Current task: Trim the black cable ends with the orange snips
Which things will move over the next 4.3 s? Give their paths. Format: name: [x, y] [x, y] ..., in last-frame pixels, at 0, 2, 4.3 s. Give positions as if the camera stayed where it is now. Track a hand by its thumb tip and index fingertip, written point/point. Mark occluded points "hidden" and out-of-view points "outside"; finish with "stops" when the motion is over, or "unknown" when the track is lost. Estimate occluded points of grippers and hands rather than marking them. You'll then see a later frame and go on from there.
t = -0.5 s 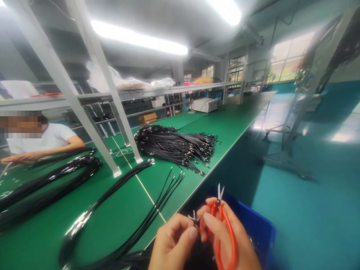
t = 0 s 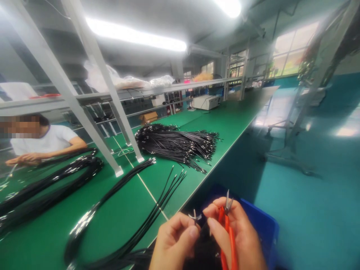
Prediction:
orange-handled snips: [226, 224] hidden [240, 217]
left hand: [223, 225]/[220, 238] [222, 221]/[220, 226] [211, 198]/[213, 191]

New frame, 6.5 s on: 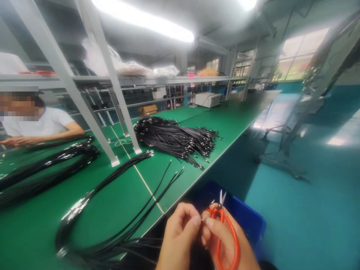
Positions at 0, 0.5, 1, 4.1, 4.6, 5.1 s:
orange-handled snips: [220, 221] [217, 219] [214, 217] hidden hidden [221, 218]
black cable: [201, 221] [195, 217] [195, 217] [192, 219] [194, 217] [196, 217]
left hand: [226, 215]/[222, 226] [214, 212]/[216, 217] [202, 217]/[211, 214] [214, 219]/[217, 226] [214, 219]/[218, 224] [220, 219]/[219, 225]
right hand: [233, 219]/[236, 210] [228, 216]/[234, 209] [224, 213]/[229, 209] unknown

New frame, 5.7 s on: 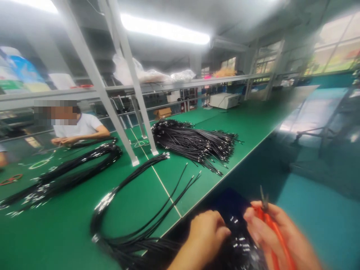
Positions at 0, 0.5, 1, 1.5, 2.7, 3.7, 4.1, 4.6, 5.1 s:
orange-handled snips: [268, 221] [264, 219] [246, 225] [241, 230] [226, 230] [226, 226] [224, 224] [231, 224] [219, 230]
black cable: [171, 208] [169, 196] [245, 241] [227, 241] [203, 236] [197, 235] [202, 230] [204, 225] [202, 228]
left hand: [241, 219]/[242, 219] [196, 193]/[197, 193] [248, 230]/[243, 230] [250, 239]/[241, 249] [237, 226]/[235, 235] [218, 222]/[228, 222] [229, 232]/[230, 243] [229, 231]/[224, 243] [232, 233]/[225, 246]
right hand: [271, 211]/[275, 203] [271, 210]/[272, 207] [255, 225]/[262, 214] [248, 223]/[253, 216] [240, 240]/[243, 221] [232, 241]/[238, 224] [238, 226]/[240, 213] [236, 219]/[242, 212] [231, 224]/[231, 222]

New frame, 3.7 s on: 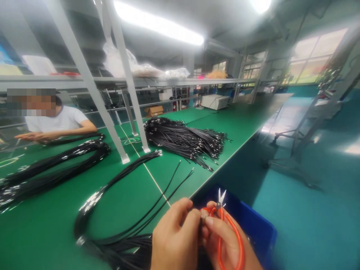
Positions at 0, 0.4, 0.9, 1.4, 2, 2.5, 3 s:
orange-handled snips: [220, 219] [218, 217] [226, 216] [214, 223] [223, 229] [233, 217] [226, 225]
black cable: [201, 222] [201, 219] [199, 216] [199, 219] [194, 216] [206, 222] [206, 225]
left hand: [213, 215]/[222, 216] [223, 224]/[223, 235] [224, 223]/[218, 236] [226, 224]/[219, 238] [218, 219]/[215, 232] [220, 225]/[224, 236] [223, 229]/[224, 240]
right hand: [227, 232]/[231, 216] [232, 218]/[233, 206] [230, 211]/[236, 205] [225, 217]/[226, 215] [232, 223]/[235, 216] [238, 213]/[245, 205] [231, 215]/[236, 211]

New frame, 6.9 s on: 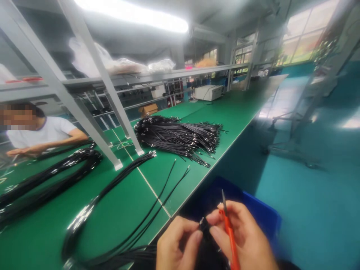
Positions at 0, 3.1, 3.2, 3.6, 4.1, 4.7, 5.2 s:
orange-handled snips: hidden hidden hidden hidden [244, 205] [236, 223] [229, 225]
black cable: [203, 226] [201, 234] [202, 234] hidden hidden hidden hidden
black cable: [163, 205] [163, 205] [163, 205] [173, 200] [205, 185] [216, 225] [215, 238]
left hand: [222, 230]/[226, 236] [218, 229]/[222, 243] [218, 229]/[223, 242] [212, 196]/[213, 198] [229, 186]/[229, 187] [248, 239]/[240, 246] [241, 239]/[242, 251]

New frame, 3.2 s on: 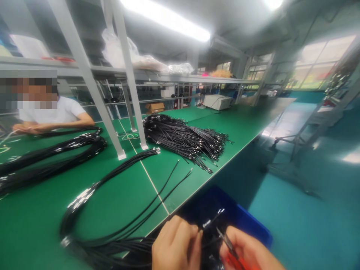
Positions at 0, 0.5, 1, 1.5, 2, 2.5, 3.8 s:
orange-handled snips: hidden hidden [245, 210] [236, 225] [228, 226] hidden [218, 231]
black cable: [163, 202] [170, 194] [204, 185] [215, 225] [211, 237] [208, 231] [201, 229]
left hand: [217, 228]/[221, 241] [210, 197]/[210, 199] [229, 190]/[229, 191] [246, 243]/[236, 249] [237, 243]/[236, 254] [232, 225]/[231, 235] [217, 225]/[228, 224]

